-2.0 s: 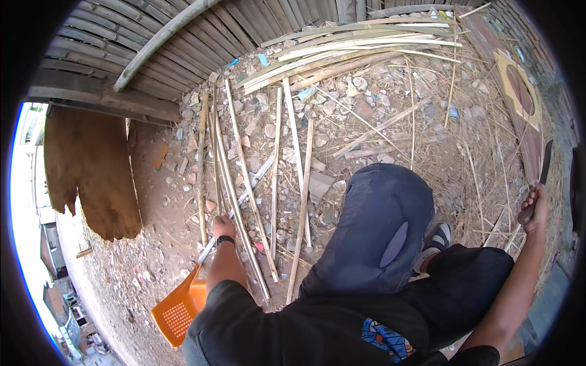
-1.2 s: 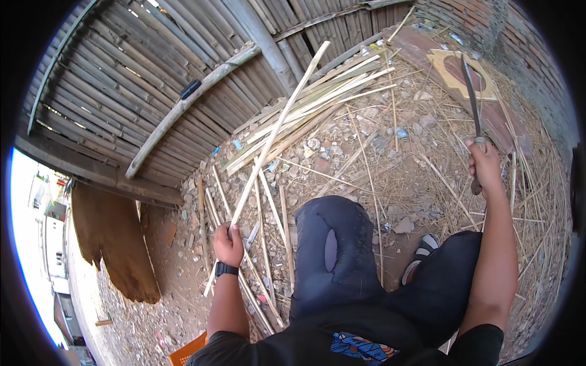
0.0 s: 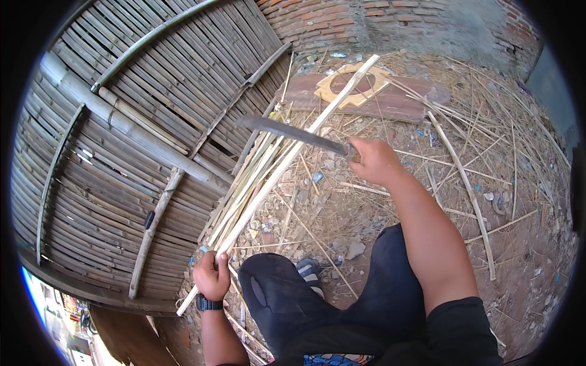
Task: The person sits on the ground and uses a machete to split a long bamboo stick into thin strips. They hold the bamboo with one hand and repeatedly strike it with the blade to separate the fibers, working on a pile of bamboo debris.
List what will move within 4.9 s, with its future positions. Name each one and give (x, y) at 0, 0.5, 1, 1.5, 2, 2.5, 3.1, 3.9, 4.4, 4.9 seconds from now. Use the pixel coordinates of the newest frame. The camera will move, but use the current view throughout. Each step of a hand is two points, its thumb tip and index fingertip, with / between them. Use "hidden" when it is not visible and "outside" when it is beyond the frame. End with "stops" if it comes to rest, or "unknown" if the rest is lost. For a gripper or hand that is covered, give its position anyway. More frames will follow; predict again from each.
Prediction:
machete: (307, 137) (287, 157) (277, 187) (277, 201) (274, 211) (268, 216) (282, 175) (329, 143) (353, 127) (358, 130)
long pale bamboo strip: (277, 176) (261, 190) (264, 198) (266, 194) (266, 198) (257, 188) (271, 196) (295, 164) (281, 192) (282, 209)
left hand: (223, 253)/(219, 260) (203, 286)/(202, 293) (211, 278)/(208, 284) (215, 277)/(212, 288) (216, 280)/(211, 290) (215, 276)/(216, 286) (227, 272)/(224, 284) (296, 172)/(283, 180) (297, 186)/(285, 192) (302, 193)/(297, 196)
right hand: (350, 163)/(353, 149) (341, 168)/(342, 154) (333, 183)/(332, 172) (331, 189)/(330, 181) (327, 197)/(322, 189) (327, 198)/(323, 190) (334, 182)/(331, 171) (367, 162)/(372, 152) (373, 160)/(377, 150) (377, 169)/(384, 162)

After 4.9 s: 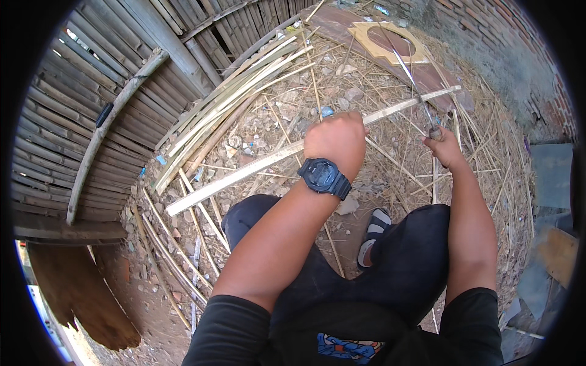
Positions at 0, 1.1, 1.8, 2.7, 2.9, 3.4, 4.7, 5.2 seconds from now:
machete: (417, 91) (391, 101) (419, 90) (393, 84) (407, 80) (419, 75) (440, 80) (423, 73)
long pale bamboo strip: (320, 138) (321, 136) (324, 135) (350, 109) (355, 110) (358, 110) (361, 89) (360, 76)
left hand: (359, 129)/(349, 130) (367, 130)/(350, 128) (366, 132)/(349, 129) (349, 116)/(327, 126) (353, 118)/(330, 128) (358, 136)/(325, 135) (344, 112)/(308, 116) (341, 110)/(305, 116)
right hand: (420, 139)/(426, 135) (409, 144)/(415, 133) (423, 136)/(428, 131) (411, 131)/(417, 120) (414, 131)/(417, 124) (421, 122)/(428, 121) (437, 123)/(443, 122) (430, 127)/(434, 121)

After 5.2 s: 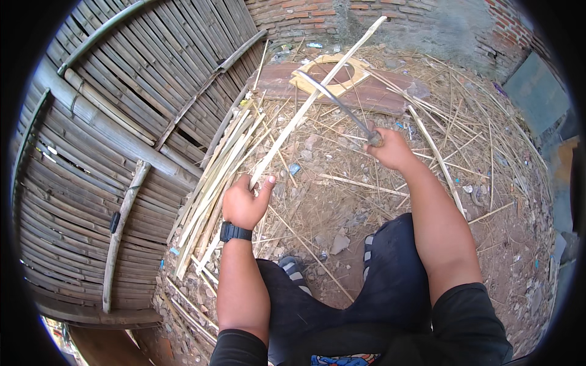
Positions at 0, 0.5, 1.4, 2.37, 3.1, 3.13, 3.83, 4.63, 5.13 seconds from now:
machete: (339, 103) (331, 112) (351, 96) (294, 150) (345, 96) (336, 104) (291, 168) (359, 99) (347, 101)
long pale bamboo strip: (279, 142) (295, 150) (297, 154) (301, 145) (299, 150) (302, 149) (300, 150) (299, 155) (296, 150)
left hand: (273, 179)/(252, 193) (283, 185)/(260, 194) (287, 196)/(265, 202) (281, 188)/(260, 192) (286, 193)/(265, 196) (288, 193)/(267, 197) (288, 188)/(267, 195) (283, 187)/(260, 194) (281, 183)/(260, 194)
right hand: (366, 148)/(371, 139) (361, 151)/(366, 141) (367, 138)/(373, 131) (345, 165)/(344, 154) (363, 138)/(370, 130) (359, 144)/(364, 134) (339, 168)/(343, 155) (367, 145)/(374, 139) (366, 147)/(374, 139)

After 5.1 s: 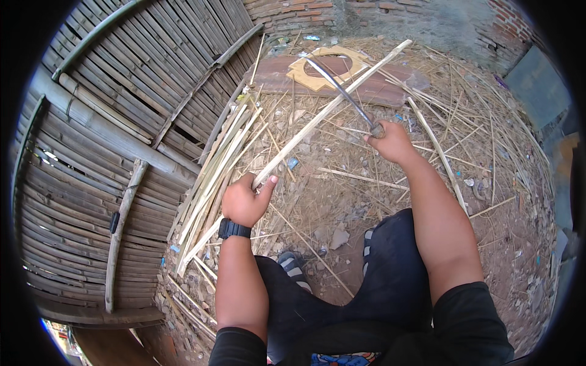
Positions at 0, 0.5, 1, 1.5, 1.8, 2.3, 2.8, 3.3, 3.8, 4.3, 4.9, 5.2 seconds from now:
machete: (344, 93) (358, 87) (359, 88) (336, 100) (346, 82) (347, 81) (356, 80) (350, 86) (342, 100) (337, 97) (298, 144) (346, 97)
long pale bamboo strip: (291, 145) (293, 146) (292, 149) (291, 145) (285, 132) (291, 133) (293, 136) (293, 141) (294, 151) (290, 149) (297, 147) (296, 152)
left hand: (277, 179)/(256, 189) (262, 170)/(255, 186) (264, 171)/(254, 189) (264, 171)/(258, 188) (257, 169)/(252, 186) (260, 170)/(253, 187) (260, 171)/(253, 187) (262, 170)/(253, 186) (267, 173)/(260, 189) stops
right hand: (364, 140)/(372, 132) (375, 134)/(382, 129) (374, 137)/(381, 131) (364, 141)/(369, 133) (364, 133)/(370, 125) (365, 135)/(372, 123) (368, 128)/(382, 125) (359, 135)/(370, 128) (357, 145)/(364, 138) (357, 144)/(365, 141) (347, 157)/(353, 148) (368, 138)/(372, 130)

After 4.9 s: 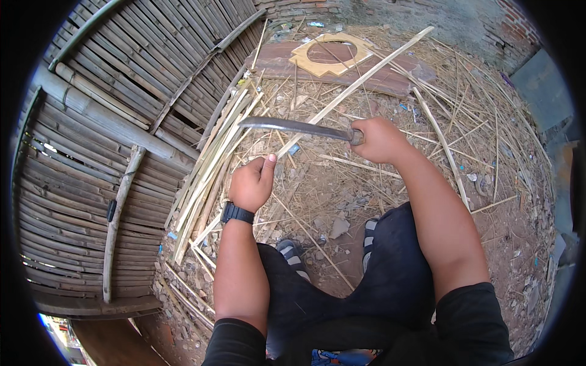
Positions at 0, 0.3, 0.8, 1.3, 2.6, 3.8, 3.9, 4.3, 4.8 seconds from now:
machete: (304, 128) (355, 82) (340, 81) (342, 79) (300, 133) (350, 77) (359, 74) (345, 82) (314, 121)
long pale bamboo strip: (303, 131) (302, 136) (295, 122) (297, 128) (306, 131) (294, 127) (295, 131) (299, 126) (307, 129)
right hand: (355, 143)/(361, 134) (377, 125)/(381, 117) (366, 123)/(372, 117) (363, 123)/(370, 118) (354, 146)/(355, 135) (368, 124)/(374, 120) (375, 123)/(381, 121) (368, 127)/(373, 121) (359, 145)/(361, 134)

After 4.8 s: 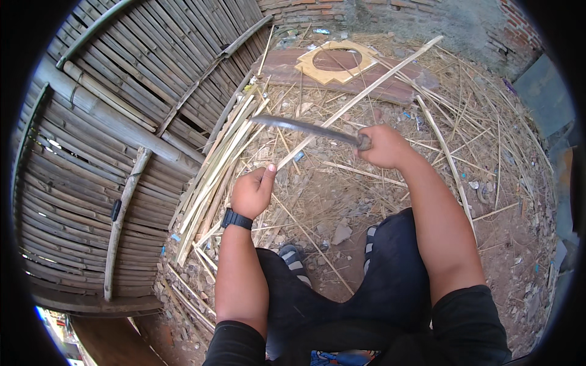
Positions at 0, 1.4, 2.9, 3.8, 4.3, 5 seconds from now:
machete: (316, 130) (314, 132) (304, 147) (325, 118) (339, 108) (300, 145)
long pale bamboo strip: (309, 138) (307, 145) (307, 139) (294, 142) (300, 145) (309, 134)

